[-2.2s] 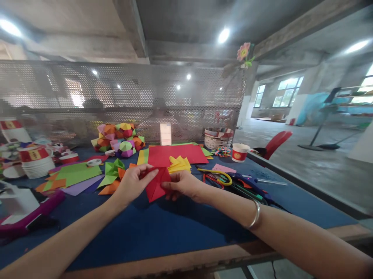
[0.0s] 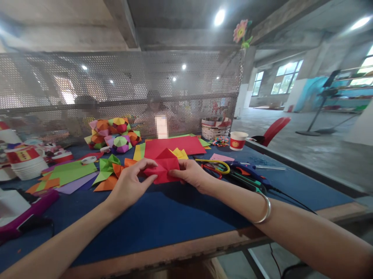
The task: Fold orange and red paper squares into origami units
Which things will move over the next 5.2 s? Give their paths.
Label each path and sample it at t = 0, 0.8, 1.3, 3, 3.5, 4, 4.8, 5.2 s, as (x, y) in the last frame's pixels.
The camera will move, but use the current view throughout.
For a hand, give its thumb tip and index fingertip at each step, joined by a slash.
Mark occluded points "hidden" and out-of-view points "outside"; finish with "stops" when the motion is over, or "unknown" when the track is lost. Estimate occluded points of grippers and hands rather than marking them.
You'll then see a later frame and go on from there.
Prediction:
red origami paper: (164, 167) (162, 173) (162, 181) (161, 171) (156, 179) (150, 176) (161, 176) (161, 177)
left hand: (157, 174)/(157, 168) (156, 170)/(157, 160) (161, 182)/(165, 167) (167, 185)/(156, 192) unknown
right hand: (163, 173)/(169, 174) (168, 180)/(165, 182) (167, 185)/(169, 189) (166, 171)/(164, 174) (166, 178)/(161, 170) (159, 181)/(161, 183) (164, 179)/(164, 181) (164, 180)/(164, 182)

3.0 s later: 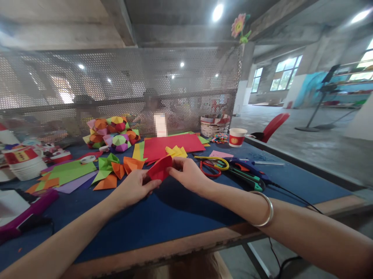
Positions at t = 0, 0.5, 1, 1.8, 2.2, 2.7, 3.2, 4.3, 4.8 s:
red origami paper: (160, 169) (153, 177) (146, 174) (157, 174) (156, 175) (157, 172) (158, 172) (156, 179) (156, 178)
right hand: (165, 168)/(163, 171) (165, 175)/(160, 168) (158, 178)/(160, 180) (163, 176)/(163, 179) (163, 177)/(163, 180) (165, 175)/(167, 181) (166, 172)/(165, 178) (162, 183)/(165, 187) (165, 182)/(161, 185)

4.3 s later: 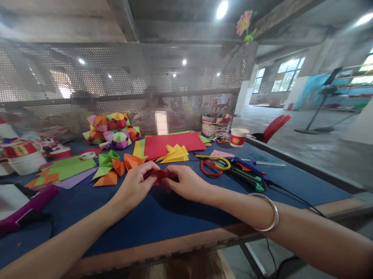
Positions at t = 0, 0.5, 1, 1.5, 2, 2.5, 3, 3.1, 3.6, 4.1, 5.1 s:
red origami paper: (160, 177) (159, 176) (127, 169) (122, 169) (118, 169) (113, 169) stops
red origami paper: hidden hidden hidden hidden hidden (159, 153) (170, 161) (166, 162) (161, 169) (157, 173) (156, 167)
left hand: (157, 176)/(160, 179) (156, 175)/(160, 171) (123, 165)/(127, 164) (134, 172)/(133, 169) (160, 157)/(159, 151) (156, 155)/(153, 152) (164, 171)/(166, 170) (165, 173)/(167, 166) (161, 158)/(156, 156) (172, 158)/(166, 165) (166, 169)/(161, 156)
right hand: (163, 181)/(166, 185) (166, 180)/(162, 183) (167, 176)/(162, 176) (168, 175)/(164, 174) (172, 169)/(166, 169) (172, 167)/(169, 170) (169, 158)/(179, 169) (168, 159)/(178, 169) (160, 165)/(180, 168) (152, 179)/(177, 177) (166, 156)/(178, 163)

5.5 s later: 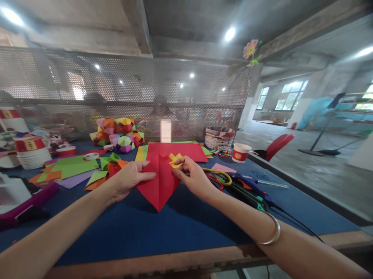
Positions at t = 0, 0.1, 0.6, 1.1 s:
red origami paper: (159, 181) (159, 182) (155, 182) (162, 200)
left hand: (164, 180)/(162, 171) (163, 180)/(162, 171) (163, 176)/(162, 173) (160, 215)/(171, 195)
right hand: (171, 169)/(175, 167) (172, 169)/(174, 167) (167, 189)/(154, 183) (172, 199)/(164, 209)

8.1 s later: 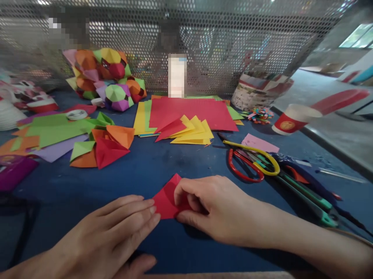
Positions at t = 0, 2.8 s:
right hand: (180, 217)/(182, 211) (181, 230)/(194, 219)

